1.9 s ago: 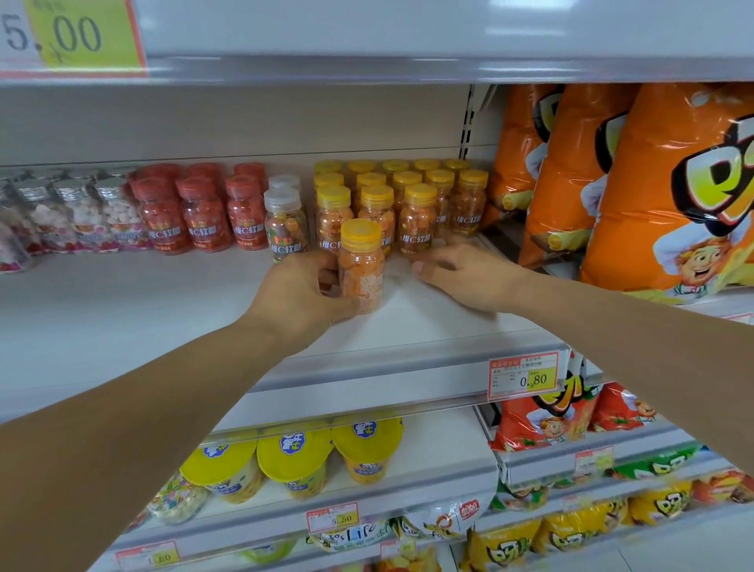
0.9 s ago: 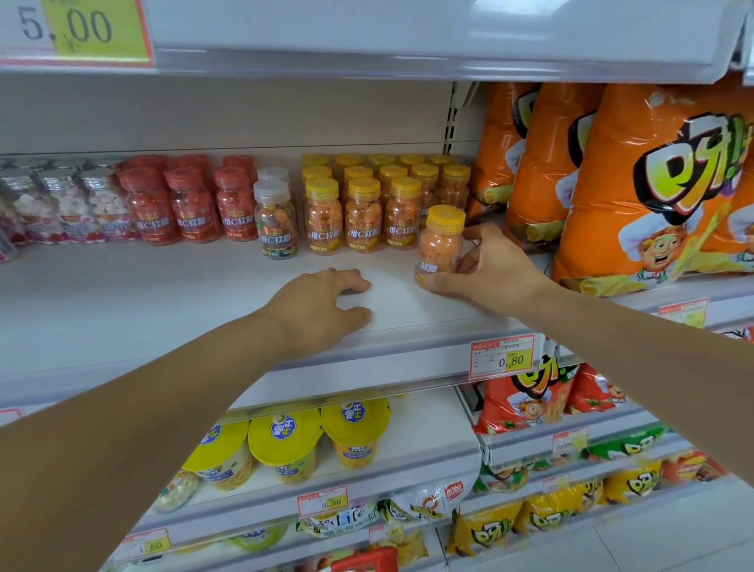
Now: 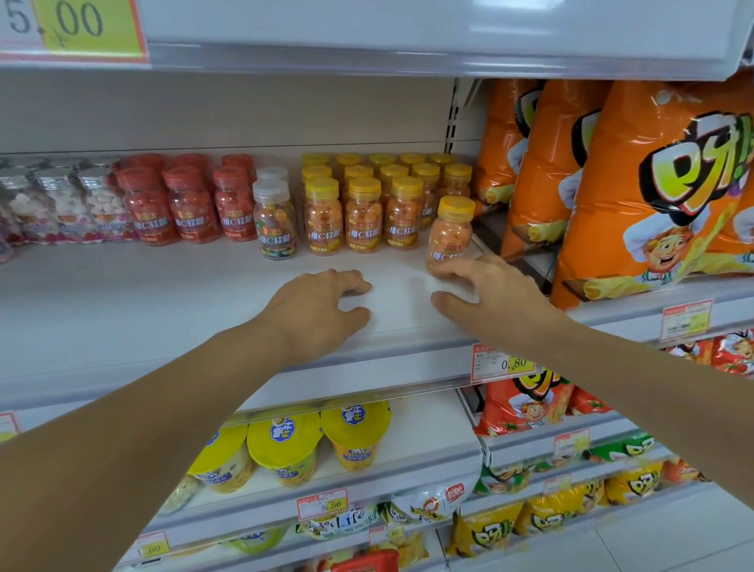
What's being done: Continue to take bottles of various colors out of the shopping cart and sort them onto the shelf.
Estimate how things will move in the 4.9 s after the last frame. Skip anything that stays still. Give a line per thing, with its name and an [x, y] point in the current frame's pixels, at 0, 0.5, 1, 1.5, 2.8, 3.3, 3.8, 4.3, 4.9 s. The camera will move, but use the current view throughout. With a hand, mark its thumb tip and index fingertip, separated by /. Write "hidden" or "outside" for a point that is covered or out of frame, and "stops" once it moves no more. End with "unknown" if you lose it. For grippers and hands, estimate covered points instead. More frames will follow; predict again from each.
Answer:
orange candy bottle with yellow cap: [450, 233] [446, 216] [437, 208] [431, 203] stops
left hand: [370, 306]/[372, 277] [369, 301]/[373, 276] [367, 302]/[372, 275] [315, 299]/[334, 275] outside outside outside outside outside
right hand: [433, 289]/[429, 262] [434, 267]/[441, 254] [425, 262]/[431, 241] [380, 254]/[369, 243] outside outside outside outside outside/[141, 559]

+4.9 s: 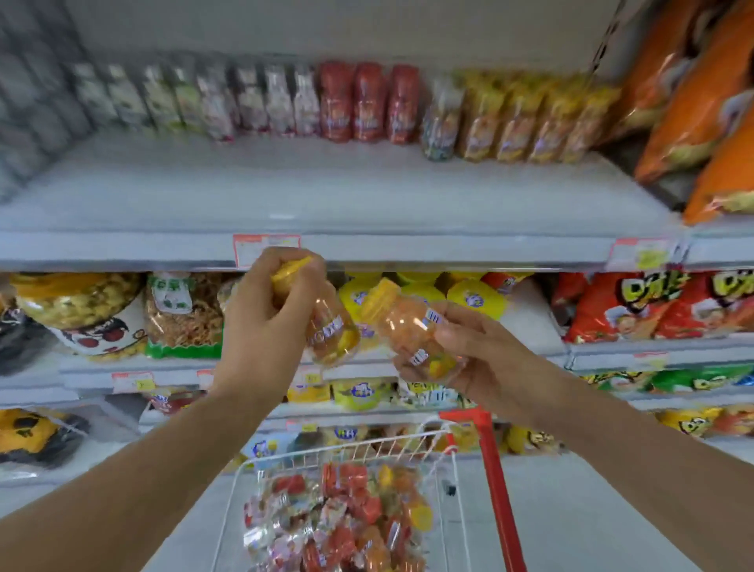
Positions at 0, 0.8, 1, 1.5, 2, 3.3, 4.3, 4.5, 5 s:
orange candy bottle with yellow cap: [320, 313] [506, 162] [517, 160] [510, 161] [520, 158] [538, 152] [597, 144] [617, 142] [632, 144]
orange candy bottle with yellow cap: [412, 330] [604, 154] [598, 155] [604, 153] [610, 143] [615, 127] stops
left hand: [314, 261]/[324, 269] [534, 142]/[513, 127] [549, 141]/[523, 122] [530, 196]/[505, 161] [539, 191]/[513, 165] [481, 182]/[475, 161] [514, 193]/[502, 178] stops
right hand: [434, 341]/[397, 325] [593, 174]/[604, 135] [590, 173]/[599, 133] [582, 175]/[620, 138] [577, 174]/[571, 167] [532, 171]/[539, 147] [559, 175]/[561, 162] [578, 173]/[585, 159] [587, 177]/[597, 165]

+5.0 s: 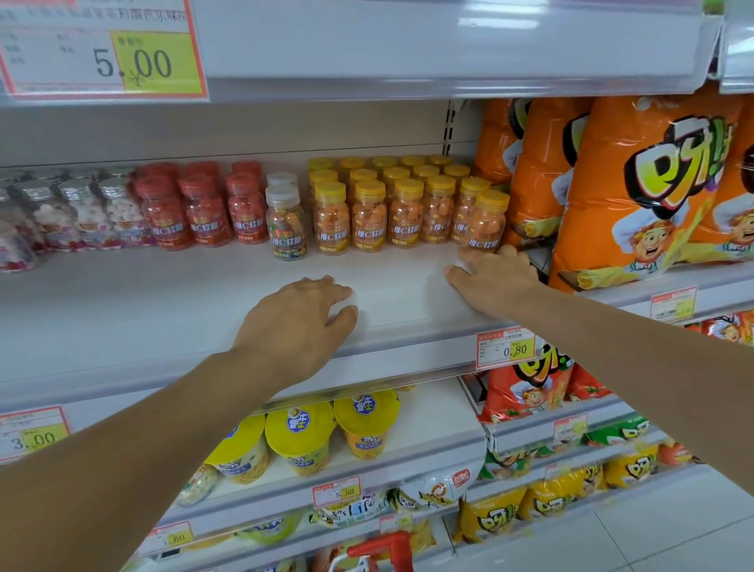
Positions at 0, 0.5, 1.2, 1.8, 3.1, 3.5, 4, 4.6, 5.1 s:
red candy bottle with red cap: hidden hidden outside outside outside [55, 305] [146, 290] [152, 287] [140, 283]
red candy bottle with red cap: hidden hidden outside outside outside [233, 287] [258, 275] [245, 272] [235, 269]
left hand: [354, 300]/[355, 276] [356, 298]/[357, 276] outside outside outside [176, 246]/[135, 232] [221, 286]/[189, 247] [214, 319]/[188, 281] [172, 310]/[130, 276]
right hand: [447, 262]/[460, 245] [442, 269]/[456, 238] outside outside [24, 482]/[57, 409] [268, 264]/[271, 222] [259, 266]/[271, 215] [258, 298]/[261, 252] [264, 304]/[263, 288]

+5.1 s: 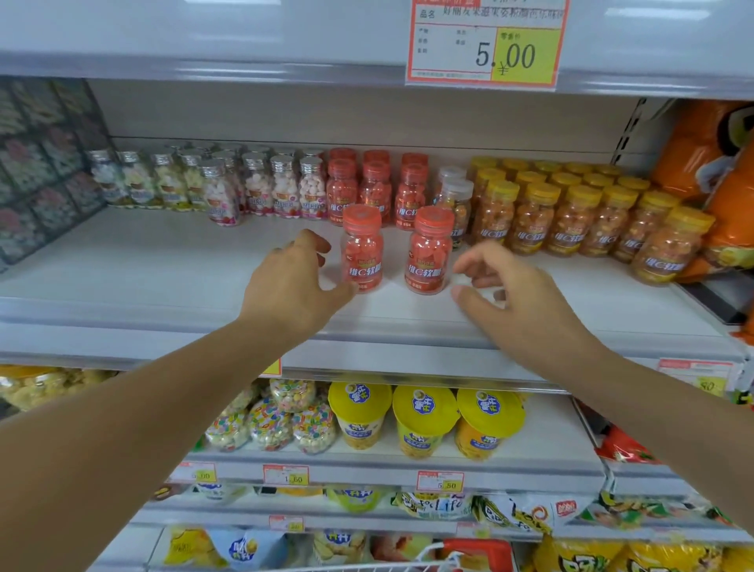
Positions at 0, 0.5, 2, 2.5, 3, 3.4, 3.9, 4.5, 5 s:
red candy bottle with red cap: [362, 248] [361, 240] [372, 213] [377, 206] stops
red candy bottle with red cap: [429, 249] [413, 230] [415, 208] stops
left hand: [360, 277]/[325, 242] [374, 273]/[334, 261] [364, 247]/[354, 236] [390, 258]/[386, 226] [386, 264]/[380, 238] [352, 261]/[361, 247] outside outside outside
right hand: [450, 285]/[449, 271] [397, 273]/[391, 255] [408, 275]/[404, 247] [406, 273]/[403, 247] [406, 276]/[404, 249] [405, 265]/[402, 252] [267, 535]/[255, 555] outside outside

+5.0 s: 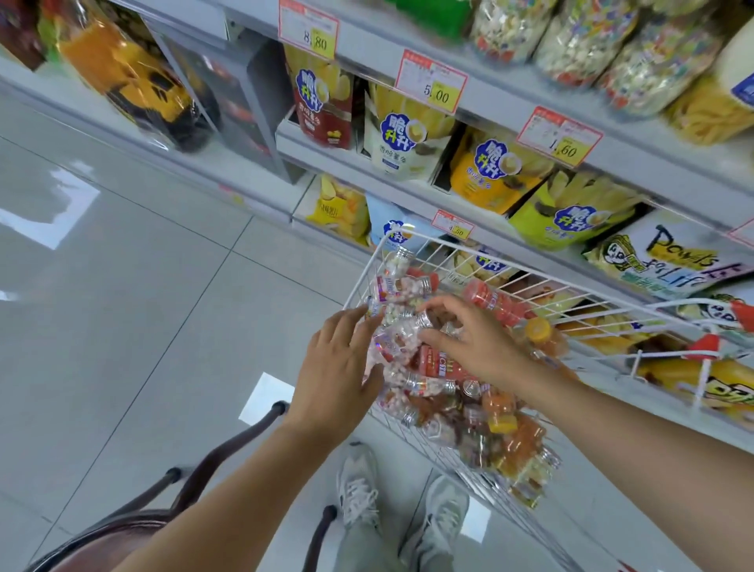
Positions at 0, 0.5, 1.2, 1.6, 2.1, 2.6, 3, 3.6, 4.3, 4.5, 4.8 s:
clear candy bottle with silver cap: [397, 337] [363, 300] [358, 302] [369, 236] hidden hidden hidden hidden hidden hidden hidden
clear candy bottle with silver cap: [401, 287] [407, 289] [400, 301] [445, 217] hidden hidden hidden hidden hidden hidden hidden
left hand: [379, 365]/[375, 324] [374, 322]/[355, 297] [368, 319]/[350, 298] [383, 262]/[354, 231] unknown
right hand: [417, 330]/[417, 307] [410, 289]/[426, 267] [404, 309]/[414, 287] [460, 220]/[460, 187] unknown

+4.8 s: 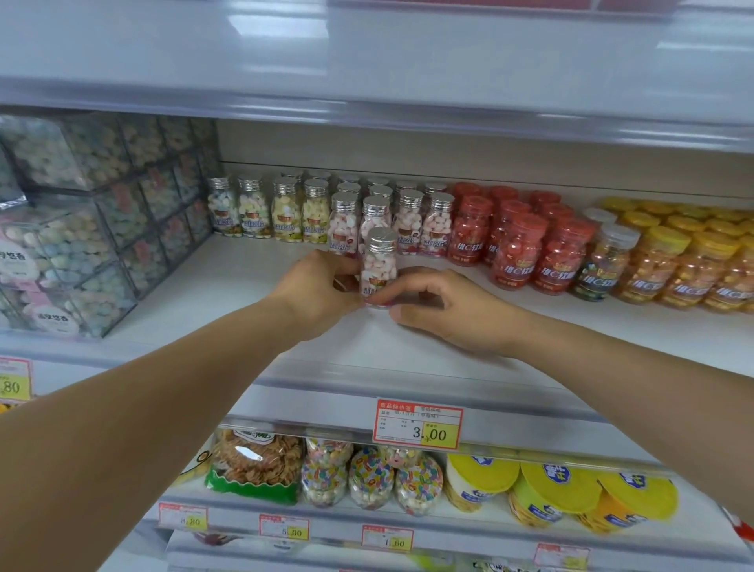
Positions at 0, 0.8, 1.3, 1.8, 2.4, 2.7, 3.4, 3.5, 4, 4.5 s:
clear candy bottle with silver cap: [378, 267] [410, 236] stops
left hand: [376, 291]/[382, 286] [350, 299]/[350, 269] [351, 299]/[350, 269] [322, 337]/[341, 324] outside outside outside outside outside outside
right hand: [392, 311]/[372, 301] [415, 277]/[399, 264] [416, 285]/[396, 264] [417, 298]/[402, 299] outside outside outside outside outside outside

